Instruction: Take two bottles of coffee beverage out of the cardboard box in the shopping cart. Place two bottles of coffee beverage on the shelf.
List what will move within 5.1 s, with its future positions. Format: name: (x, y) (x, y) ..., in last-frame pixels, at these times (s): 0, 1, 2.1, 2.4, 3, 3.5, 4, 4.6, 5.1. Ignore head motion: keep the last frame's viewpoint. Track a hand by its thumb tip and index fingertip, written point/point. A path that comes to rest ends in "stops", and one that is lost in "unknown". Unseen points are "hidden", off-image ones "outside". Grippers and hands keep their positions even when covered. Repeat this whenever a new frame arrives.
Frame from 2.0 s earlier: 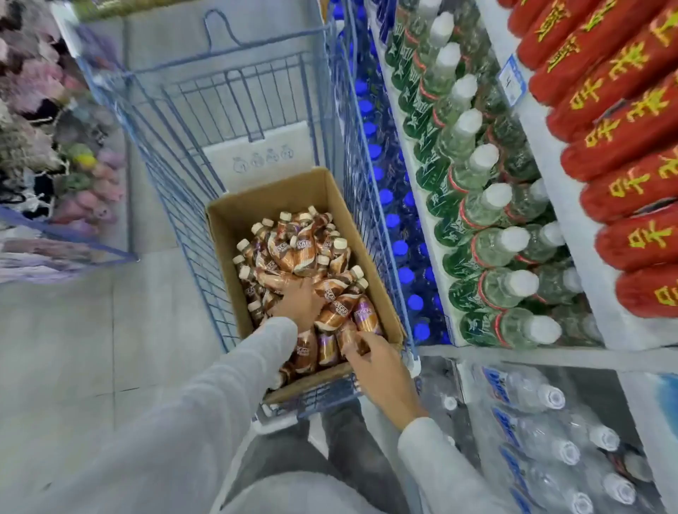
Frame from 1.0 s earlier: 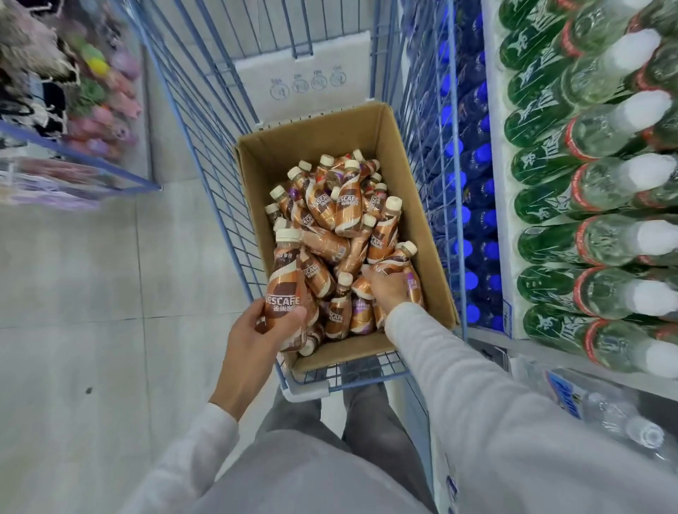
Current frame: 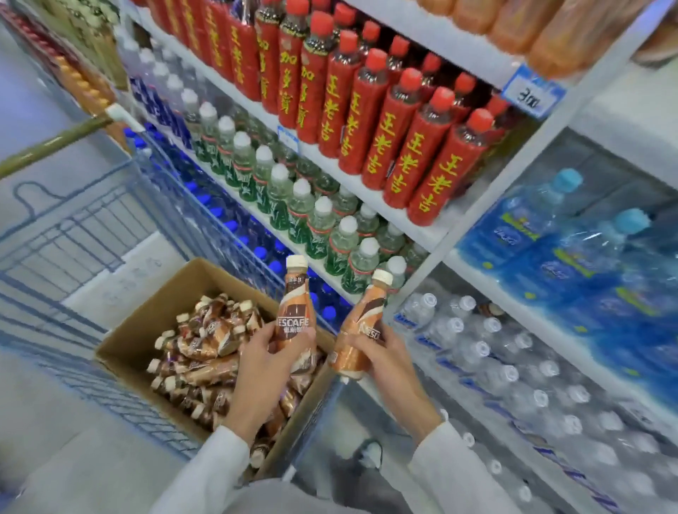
brown Nescafe coffee bottle: (295, 304) outside outside outside outside outside outside stops
brown Nescafe coffee bottle: (362, 325) outside outside outside outside outside outside stops
left hand: (310, 330)/(305, 326) outside outside outside outside outside outside outside outside
right hand: (345, 338)/(353, 319) outside outside outside outside outside outside outside outside

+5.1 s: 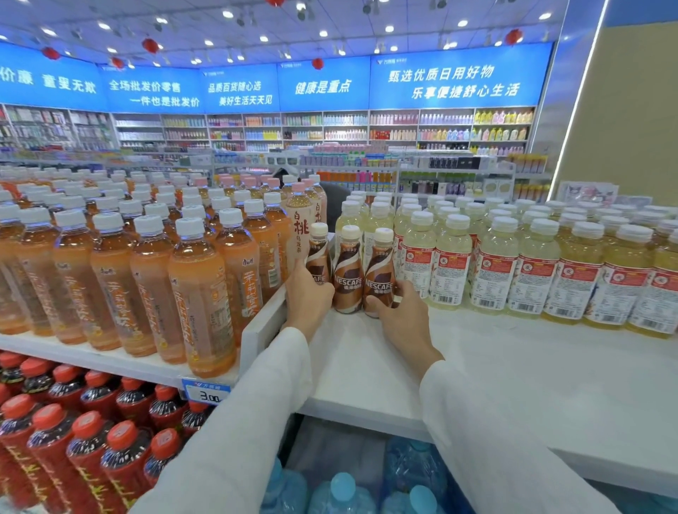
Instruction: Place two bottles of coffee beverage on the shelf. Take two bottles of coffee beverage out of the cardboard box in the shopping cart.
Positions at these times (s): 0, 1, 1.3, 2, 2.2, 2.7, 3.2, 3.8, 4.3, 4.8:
left hand: (324, 285)/(311, 258) (322, 291)/(300, 268) (310, 329)/(294, 304) outside outside outside outside unknown
right hand: (369, 297)/(389, 281) (377, 308)/(405, 286) (419, 347)/(428, 323) outside outside outside outside outside outside outside

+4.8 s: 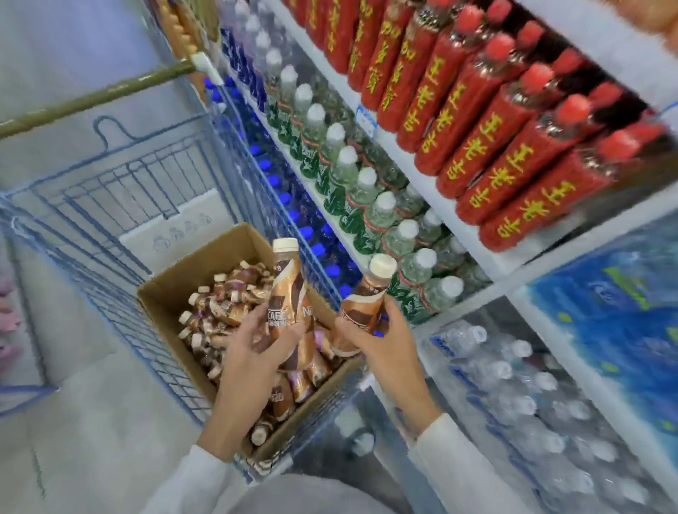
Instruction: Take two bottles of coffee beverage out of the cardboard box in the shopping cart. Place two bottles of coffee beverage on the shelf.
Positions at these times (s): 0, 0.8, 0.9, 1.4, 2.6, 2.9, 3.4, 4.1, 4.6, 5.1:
brown Nescafe coffee bottle: (289, 305) outside outside outside outside outside outside outside outside outside
brown Nescafe coffee bottle: (362, 307) outside outside outside outside outside outside outside outside outside
left hand: (308, 325)/(291, 297) outside outside outside outside outside outside outside outside outside
right hand: (343, 319)/(360, 295) outside outside outside outside outside outside outside outside outside

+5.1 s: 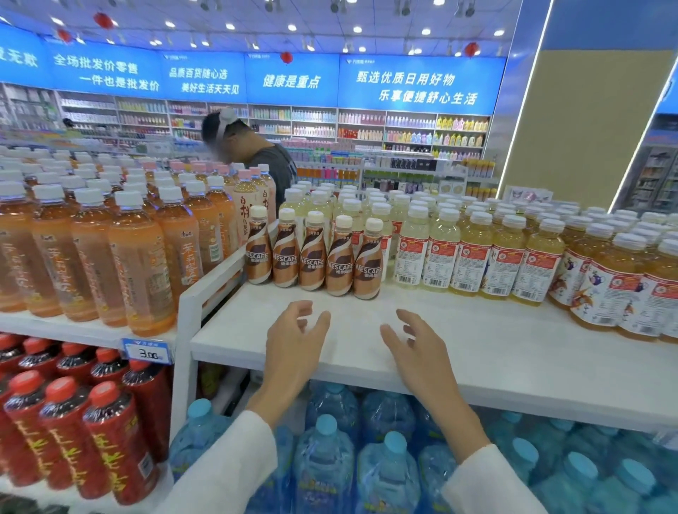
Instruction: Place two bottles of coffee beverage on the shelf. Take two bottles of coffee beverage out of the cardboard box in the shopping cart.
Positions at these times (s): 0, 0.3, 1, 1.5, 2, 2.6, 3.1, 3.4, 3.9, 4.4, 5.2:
brown Nescafe coffee bottle: hidden hidden outside outside outside outside hidden hidden hidden outside (353, 345)
brown Nescafe coffee bottle: hidden hidden hidden outside outside outside outside outside outside outside (456, 348)
left hand: (325, 309)/(312, 300) (279, 387)/(276, 369) outside outside outside outside unknown
right hand: (384, 323)/(396, 305) (400, 397)/(402, 365) outside outside outside outside outside outside outside outside (437, 375)/(450, 342)

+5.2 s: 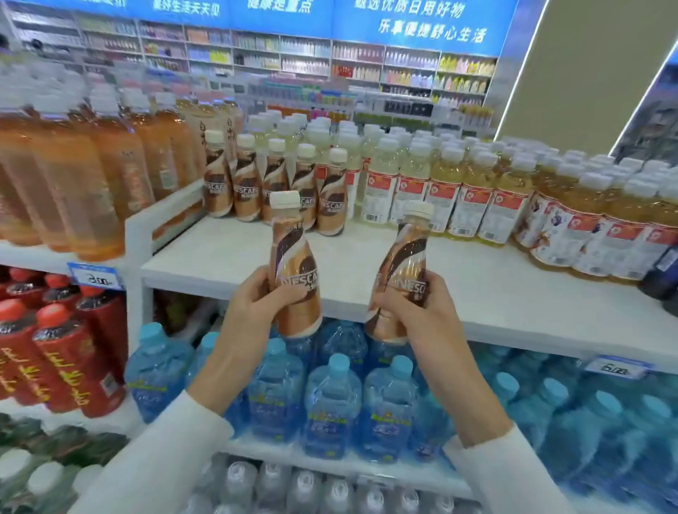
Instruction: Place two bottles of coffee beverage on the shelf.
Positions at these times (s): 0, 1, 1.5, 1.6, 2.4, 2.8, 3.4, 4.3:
brown Nescafe coffee bottle: (293, 267) (326, 228) (339, 234) (339, 234) (308, 224) (207, 191) (194, 180) (194, 179)
brown Nescafe coffee bottle: (400, 276) (402, 246) (395, 246) (396, 246) (353, 236) (252, 202) (236, 190) (236, 188)
left hand: (302, 292)/(303, 281) (352, 272)/(313, 238) (342, 273)/(332, 240) (347, 272)/(331, 237) (325, 259)/(301, 233) (232, 224)/(203, 209) (215, 210)/(193, 205) (214, 210)/(192, 206)
right hand: (374, 297)/(396, 271) (380, 284)/(407, 243) (370, 282)/(402, 247) (374, 277)/(414, 241) (330, 269)/(356, 242) (236, 228)/(258, 210) (221, 215)/(244, 201) (222, 214)/(247, 200)

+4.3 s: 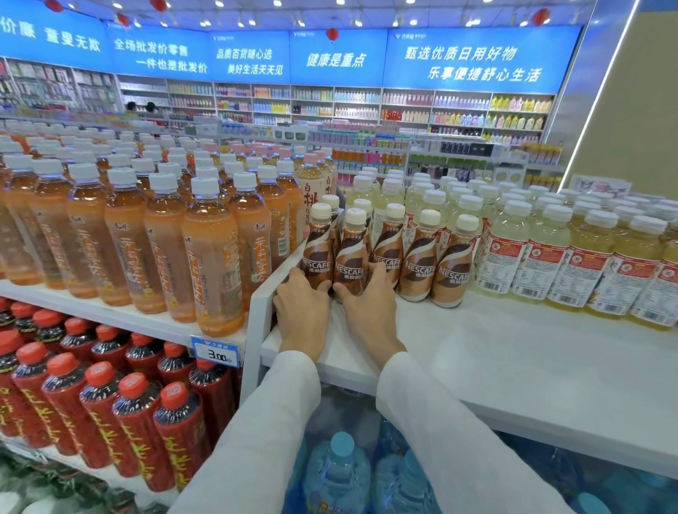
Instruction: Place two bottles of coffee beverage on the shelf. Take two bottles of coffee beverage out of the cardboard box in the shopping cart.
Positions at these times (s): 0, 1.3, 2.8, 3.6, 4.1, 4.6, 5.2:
brown Nescafe coffee bottle: (318, 250) (369, 282) hidden hidden hidden hidden hidden
left hand: (327, 279)/(303, 273) outside outside outside outside outside outside
right hand: (338, 285)/(362, 268) outside outside outside outside outside outside

